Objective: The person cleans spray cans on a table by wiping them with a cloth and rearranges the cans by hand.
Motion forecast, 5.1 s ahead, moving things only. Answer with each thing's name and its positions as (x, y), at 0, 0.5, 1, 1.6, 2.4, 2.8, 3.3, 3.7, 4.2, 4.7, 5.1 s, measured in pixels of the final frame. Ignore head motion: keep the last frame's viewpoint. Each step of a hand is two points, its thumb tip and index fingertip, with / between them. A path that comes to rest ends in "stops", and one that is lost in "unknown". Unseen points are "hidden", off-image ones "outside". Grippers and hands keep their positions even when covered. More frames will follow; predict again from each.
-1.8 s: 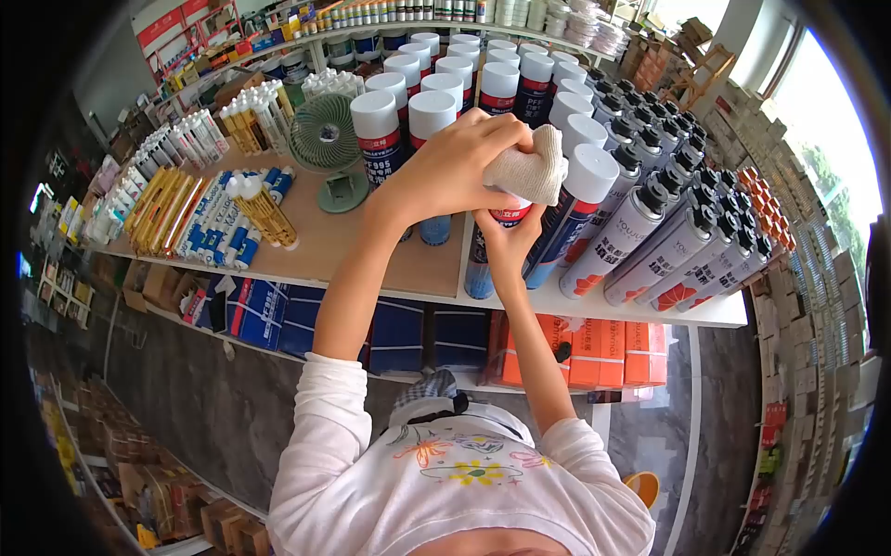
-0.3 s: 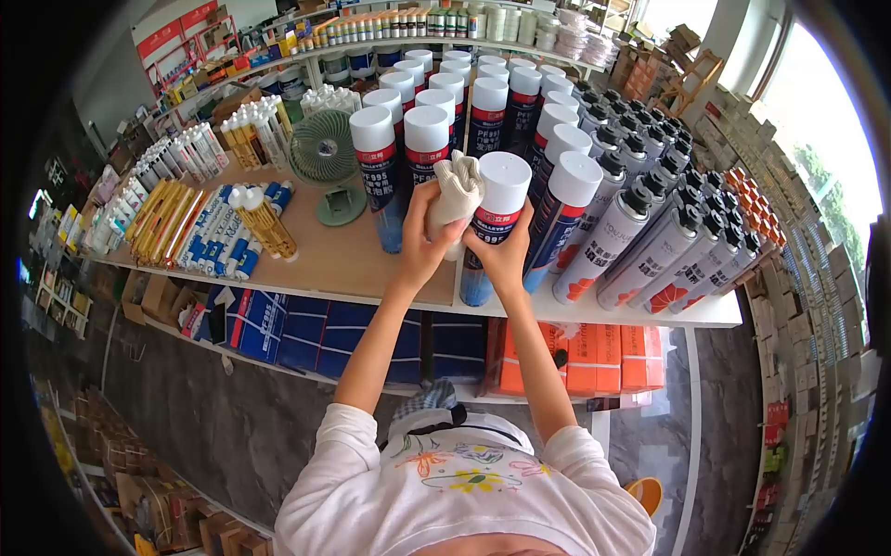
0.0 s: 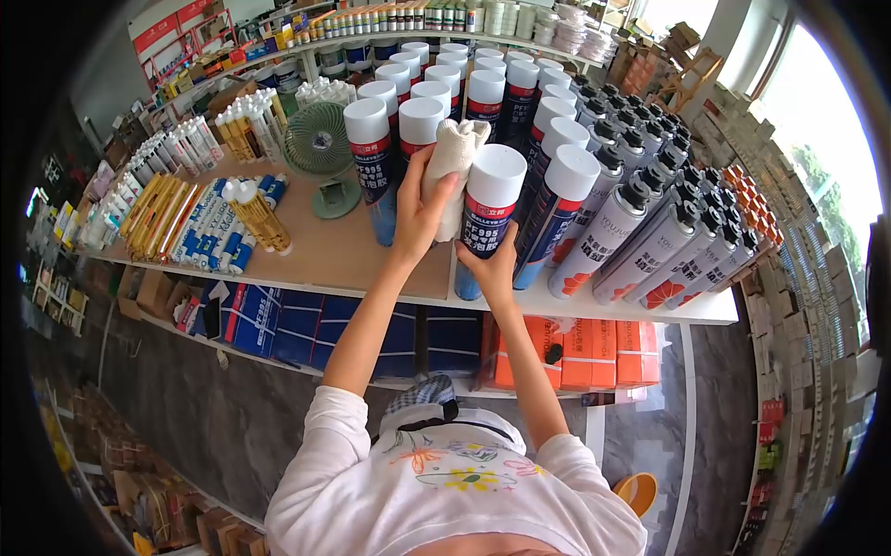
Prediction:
dark blue spray can with white cap: (484, 222) (485, 223) (492, 232) (510, 212) (497, 184) (487, 199) (479, 234) (481, 232) (484, 215) (473, 172) (467, 222)
off-white cloth: (452, 167) (452, 177) (463, 183) (482, 213) (505, 169) (492, 200) (538, 157) (500, 144) (467, 196) (480, 168) (527, 178)
left hand: (455, 177)/(448, 150) (448, 176)/(454, 166) (460, 192)/(465, 189) (480, 250)/(486, 235) (522, 208)/(538, 192) (506, 232)/(521, 220) (526, 158)/(531, 147) (486, 127)/(496, 142) (475, 221)/(456, 197) (526, 196)/(539, 183) (515, 179)/(520, 168)
right hand: (457, 245)/(496, 221) (456, 245)/(496, 222) (456, 250)/(501, 229) (465, 245)/(476, 226) (452, 242)/(477, 221) (450, 243)/(483, 219) (452, 241)/(494, 225) (452, 245)/(494, 227) (446, 248)/(488, 226) (457, 237)/(478, 221) (445, 236)/(485, 212)

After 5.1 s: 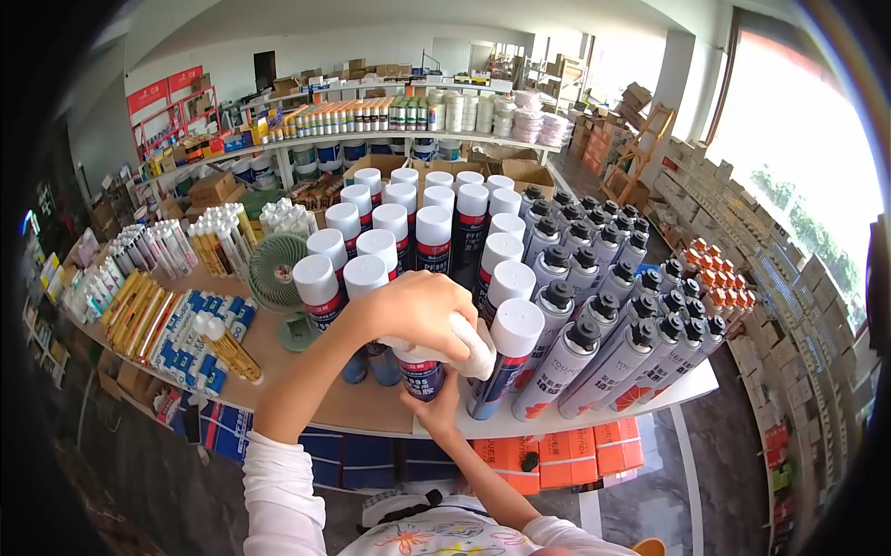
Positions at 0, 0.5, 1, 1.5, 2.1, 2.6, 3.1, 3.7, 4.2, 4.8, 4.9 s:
dark blue spray can with white cap: (422, 371) (415, 381) (445, 364) (436, 368) (437, 369) (432, 370) stops
off-white cloth: (466, 347) (419, 319) (407, 345) (390, 356) (400, 402) (408, 401) (404, 370) (407, 379) (404, 373) (407, 392) (408, 393)
left hand: (453, 354)/(461, 335) (420, 321)/(439, 314) (414, 359)/(399, 333) (398, 370)/(381, 345) (401, 399)/(391, 383) (411, 401)/(401, 390) (407, 376)/(395, 364) (409, 387)/(399, 381) (406, 375)/(398, 370) (408, 387)/(398, 383) (408, 389)/(399, 384)
right hand: (401, 387)/(438, 359) (394, 400)/(431, 368) (411, 386)/(456, 361) (410, 399)/(455, 360) (425, 360)/(463, 299) (413, 339)/(435, 321) stops

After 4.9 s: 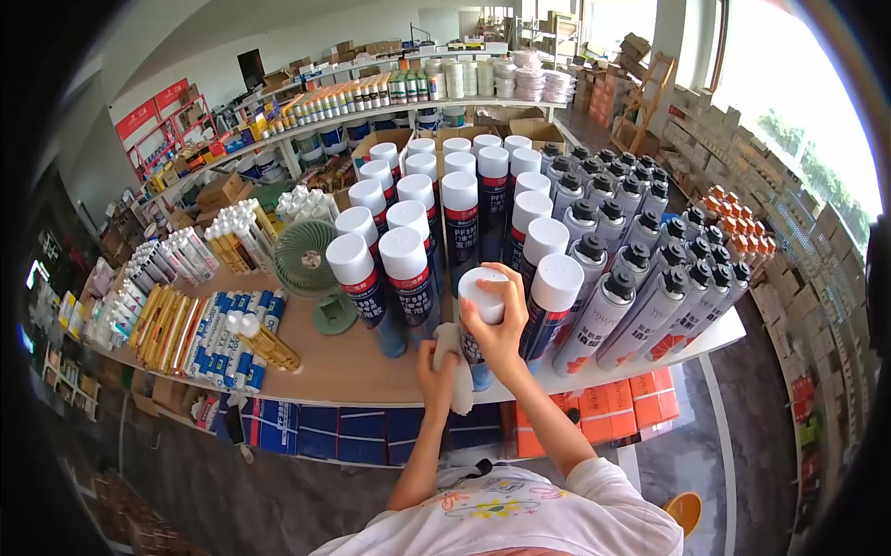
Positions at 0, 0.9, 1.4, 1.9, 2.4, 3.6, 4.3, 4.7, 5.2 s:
off-white cloth: (452, 360) (450, 342) (451, 353) (457, 365) (464, 366) (485, 382) (466, 352) (471, 383) (474, 345)
left hand: (452, 356)/(443, 352) (450, 340)/(444, 338) (452, 351)/(445, 349) (467, 369)/(449, 361) (485, 377)/(460, 371) (479, 400)/(482, 390) (479, 370)/(481, 366) (475, 399)/(478, 396) (481, 363)/(483, 362)
right hand: (464, 302)/(483, 286) (464, 297)/(483, 285) (462, 301)/(481, 284) (462, 304)/(480, 284) (461, 305)/(482, 282) (460, 313)/(488, 278) (476, 328)/(484, 287) (491, 322)/(486, 290) (479, 316)/(487, 291)

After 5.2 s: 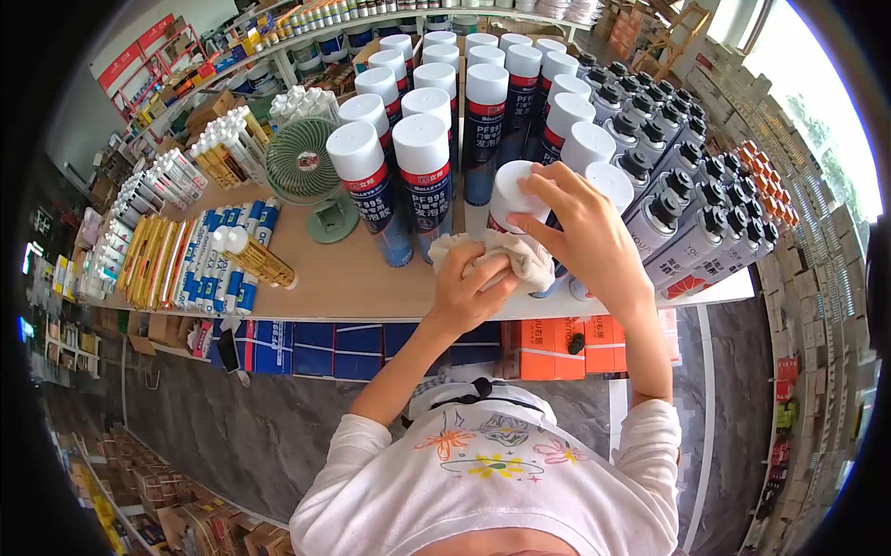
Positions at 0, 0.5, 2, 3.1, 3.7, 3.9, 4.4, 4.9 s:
off-white cloth: (501, 257) (504, 249) (508, 248) (495, 276) (500, 255) (502, 281) (502, 281) (500, 271)
left hand: (507, 278)/(511, 277) (509, 270)/(517, 261) (509, 278)/(515, 267) (493, 300)/(489, 284) (499, 278)/(505, 271) (492, 297)/(499, 292) (497, 298)/(500, 297) (492, 297)/(502, 283)
right hand: (518, 222)/(531, 193) (508, 209)/(528, 187) (516, 216)/(526, 175) (526, 210)/(538, 173) (513, 208)/(527, 177) (509, 205)/(526, 178) (510, 210)/(530, 185) (530, 213)/(520, 182)

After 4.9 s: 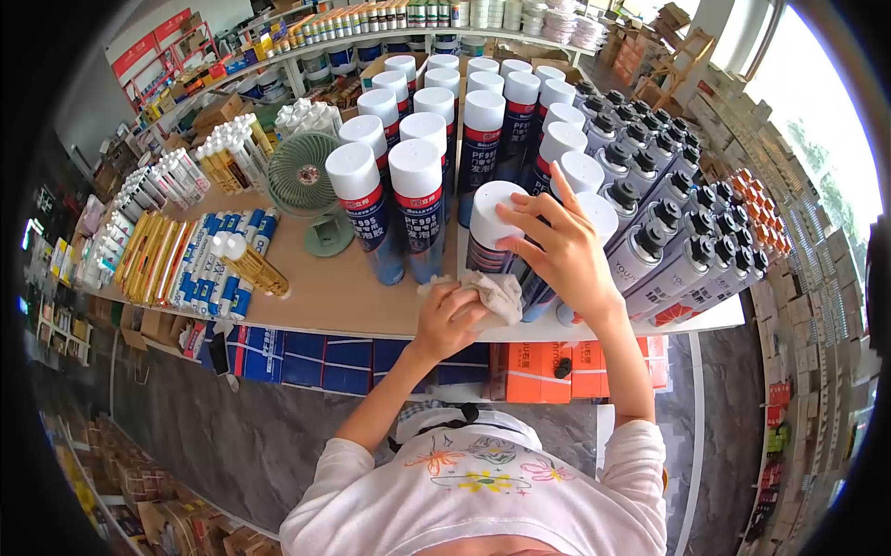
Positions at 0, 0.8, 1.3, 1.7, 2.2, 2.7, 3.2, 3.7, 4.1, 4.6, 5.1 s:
dark blue spray can with white cap: (490, 245) (490, 232) (487, 238) (489, 237) (490, 236) (490, 235) (488, 241) (496, 230) (494, 240) (497, 226) (504, 227)
off-white cloth: (486, 295) (468, 275) (488, 291) (482, 291) (485, 284) (497, 279) (484, 287) (485, 264) (491, 296) (497, 259) (489, 257)
left hand: (477, 319)/(486, 306) (483, 299)/(491, 287) (476, 318)/(485, 300) (473, 313)/(484, 305) (480, 309)/(489, 295) (492, 307)/(505, 288) (476, 310)/(487, 296) (492, 286)/(500, 276) (476, 318)/(487, 305) (494, 280)/(505, 270) (505, 283)/(510, 274)
right hand: (514, 240)/(505, 211) (485, 225)/(497, 197) (513, 239)/(498, 197) (499, 236)/(502, 196) (490, 240)/(499, 203) (514, 237)/(505, 197) (495, 241)/(502, 205) (498, 231)/(507, 197) (515, 228)/(512, 202) (531, 229)/(509, 198) (525, 230)/(518, 200)

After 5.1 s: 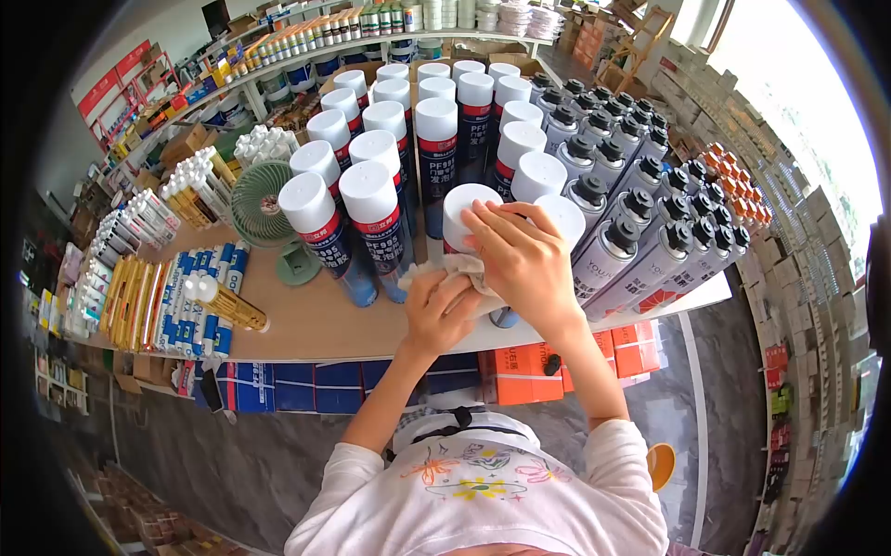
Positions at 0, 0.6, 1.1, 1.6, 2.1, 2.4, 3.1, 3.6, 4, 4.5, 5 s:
dark blue spray can with white cap: (466, 242) (466, 252) (468, 256) (468, 256) (465, 251) (462, 238) (446, 198) (439, 188) stops
off-white cloth: (454, 275) (453, 316) (394, 322) (370, 343) stops
left hand: (475, 298)/(478, 290) (438, 339)/(446, 326) (398, 339)/(399, 316) (468, 284)/(433, 232) (491, 259)/(458, 217) (489, 237)/(452, 201) (470, 193)/(425, 166) (463, 179)/(420, 156) (466, 182)/(421, 156) (468, 234)/(438, 194) (491, 74)/(472, 43)
right hand: (485, 245)/(474, 215) (497, 254)/(475, 215) (493, 334)/(480, 319) (482, 333)/(474, 317) (465, 344)/(467, 322) (453, 336)/(457, 313) (439, 270)/(450, 266) (431, 262)/(446, 261) (435, 257)/(445, 258) (441, 281)/(448, 268) (448, 295)/(449, 290)

